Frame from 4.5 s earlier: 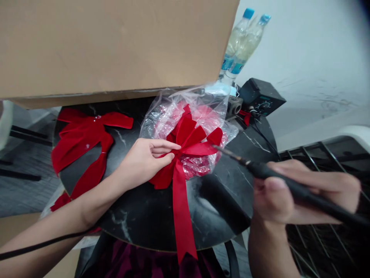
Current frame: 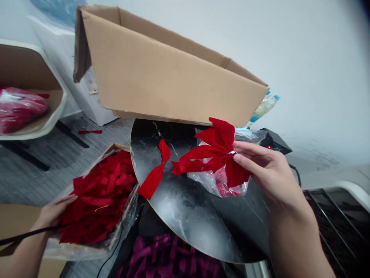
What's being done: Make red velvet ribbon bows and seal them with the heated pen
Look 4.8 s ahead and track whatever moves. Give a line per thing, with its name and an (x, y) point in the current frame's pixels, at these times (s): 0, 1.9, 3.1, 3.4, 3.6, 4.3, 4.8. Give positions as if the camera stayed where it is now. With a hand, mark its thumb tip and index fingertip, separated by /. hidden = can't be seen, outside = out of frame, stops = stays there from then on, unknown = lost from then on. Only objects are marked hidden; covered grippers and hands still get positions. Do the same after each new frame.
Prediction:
red velvet bow with wire tie: (221, 153) (169, 175) (209, 192) stops
long red ribbon tail piece: (157, 171) (198, 166) (210, 200) stops
short red velvet strip: hidden (236, 163) (233, 157) (255, 149) (249, 152) (247, 155) (244, 159)
left hand: (86, 194)/(77, 198) (184, 173)/(172, 178) (225, 161)/(223, 160) (226, 155)/(227, 152) (237, 157)/(240, 145) (235, 157)/(239, 152) (235, 159)/(235, 153)
right hand: (234, 156)/(230, 142) (249, 185)/(243, 175) (238, 157)/(236, 156) (257, 152)/(258, 150) (253, 160)/(257, 157) (242, 160)/(240, 155) (235, 162)/(231, 160)

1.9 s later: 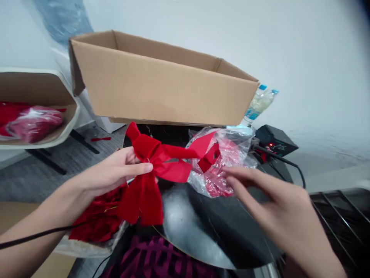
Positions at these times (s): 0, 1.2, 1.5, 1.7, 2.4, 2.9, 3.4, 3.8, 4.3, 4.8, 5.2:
red velvet bow with wire tie: (145, 171) (191, 190) (191, 190) (191, 190) (191, 190) (191, 190) (191, 195) (180, 212) (201, 201) (209, 193) (216, 179)
long red ribbon tail piece: (171, 162) (189, 197) (189, 197) (189, 197) (189, 197) (189, 197) (188, 203) (183, 225) hidden hidden hidden
short red velvet strip: (209, 158) (218, 154) (238, 145) (227, 148) (226, 151) (224, 155) (229, 184) (239, 216) (229, 240) (245, 216) (259, 197)
left hand: (154, 168)/(146, 174) (213, 159)/(212, 159) (213, 153)/(215, 150) (219, 154)/(222, 142) (217, 154)/(220, 149) (217, 156)/(218, 150) (199, 185)/(201, 182) (185, 205)/(188, 201) (204, 227)/(196, 199) (215, 212)/(214, 190) (218, 172)/(212, 174)
right hand: (220, 180)/(215, 170) (224, 154)/(223, 154) (241, 149)/(242, 146) (235, 156)/(237, 152) (224, 156)/(223, 152) (219, 159)/(216, 158) (225, 184)/(223, 186) (238, 217)/(236, 221) (220, 230)/(218, 232) (244, 216)/(242, 217) (259, 200)/(256, 199)

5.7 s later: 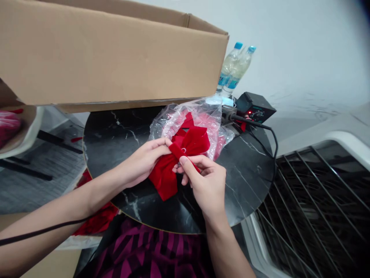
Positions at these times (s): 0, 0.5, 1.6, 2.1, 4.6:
red velvet bow with wire tie: (178, 157) (178, 154) (183, 154) (184, 154) (169, 138)
left hand: (177, 150)/(175, 152) (179, 146)/(175, 147) (180, 147)/(179, 146) (184, 147)/(181, 145) (171, 149)/(164, 137)
right hand: (181, 156)/(179, 161) (181, 161)/(181, 160) (184, 164)/(188, 164) (187, 162)/(191, 169) (254, 175)/(247, 181)

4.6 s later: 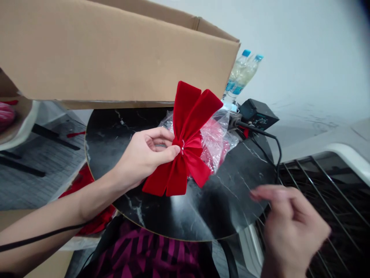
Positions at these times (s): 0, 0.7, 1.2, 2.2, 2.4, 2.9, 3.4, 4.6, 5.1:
red velvet bow with wire tie: (182, 144) (186, 161) (177, 171) (179, 180) (182, 181) (183, 180) (183, 170) (183, 167) (186, 151)
long red ribbon tail piece: (195, 158) (184, 186) (173, 182) (168, 200) (167, 206) (163, 207) (171, 198) (172, 199) (188, 182)
short red velvet strip: hidden hidden hidden (183, 175) (182, 177) (184, 176) (183, 166) (186, 167) (189, 153)
left hand: (182, 155)/(176, 143) (190, 163)/(180, 159) (183, 168)/(180, 162) (186, 182)/(183, 157) (187, 184)/(188, 158) (188, 183)/(189, 159) (189, 172)/(186, 151) (187, 163)/(178, 148) (190, 147)/(180, 136)
right hand: (264, 185)/(256, 190) (215, 168)/(216, 159) (243, 164)/(240, 151) (192, 184)/(185, 180) (190, 180)/(185, 180) (189, 179)/(184, 175) (199, 179)/(200, 168) (193, 173)/(191, 167) (190, 163)/(186, 160)

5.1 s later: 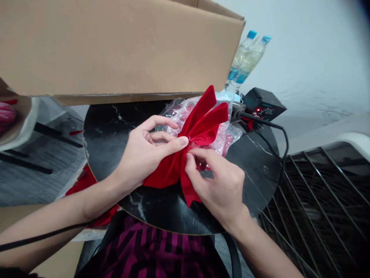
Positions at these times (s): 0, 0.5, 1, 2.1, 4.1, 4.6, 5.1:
red velvet bow with wire tie: (186, 145) (182, 132) (185, 138) (198, 143) (188, 152) stops
long red ribbon tail piece: (188, 178) (192, 181) (187, 184) (197, 175) (187, 177) stops
short red velvet strip: (188, 147) (184, 135) (188, 144) (199, 144) (188, 152) stops
black heated pen: (257, 119) (257, 119) (257, 119) (258, 118) hidden (231, 167) (230, 167)
left hand: (190, 141)/(179, 128) (183, 126)/(170, 116) (188, 141)/(178, 128) (202, 143)/(201, 137) (189, 153)/(194, 148) stops
right hand: (190, 157)/(186, 155) (222, 211)/(217, 214) (188, 157)/(189, 155) (241, 118)/(250, 112) unknown

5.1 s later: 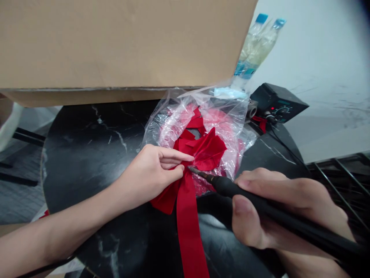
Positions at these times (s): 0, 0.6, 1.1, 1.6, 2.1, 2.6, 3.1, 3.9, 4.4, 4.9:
red velvet bow with wire tie: (188, 166) (187, 165) (187, 164) (186, 155) (189, 155) (230, 239) outside outside outside hidden
long red ribbon tail piece: (187, 208) (187, 208) (190, 213) (188, 205) (189, 210) outside outside hidden outside hidden
short red velvet strip: (187, 166) (187, 165) (187, 164) (186, 154) (188, 154) (230, 239) hidden outside outside hidden
black heated pen: (272, 211) (267, 215) outside (291, 115) (274, 114) stops
left hand: (189, 169)/(197, 161) (189, 169)/(198, 160) (190, 163)/(192, 155) (186, 155)/(188, 146) (188, 155)/(189, 143) unknown
right hand: (231, 192)/(238, 194) (221, 193)/(229, 195) outside/(360, 136) (279, 108)/(282, 112) (255, 111)/(253, 110) (304, 214)/(253, 210) outside/(335, 186) (155, 275)/(146, 247) (259, 203)/(243, 185) (267, 175)/(249, 159)

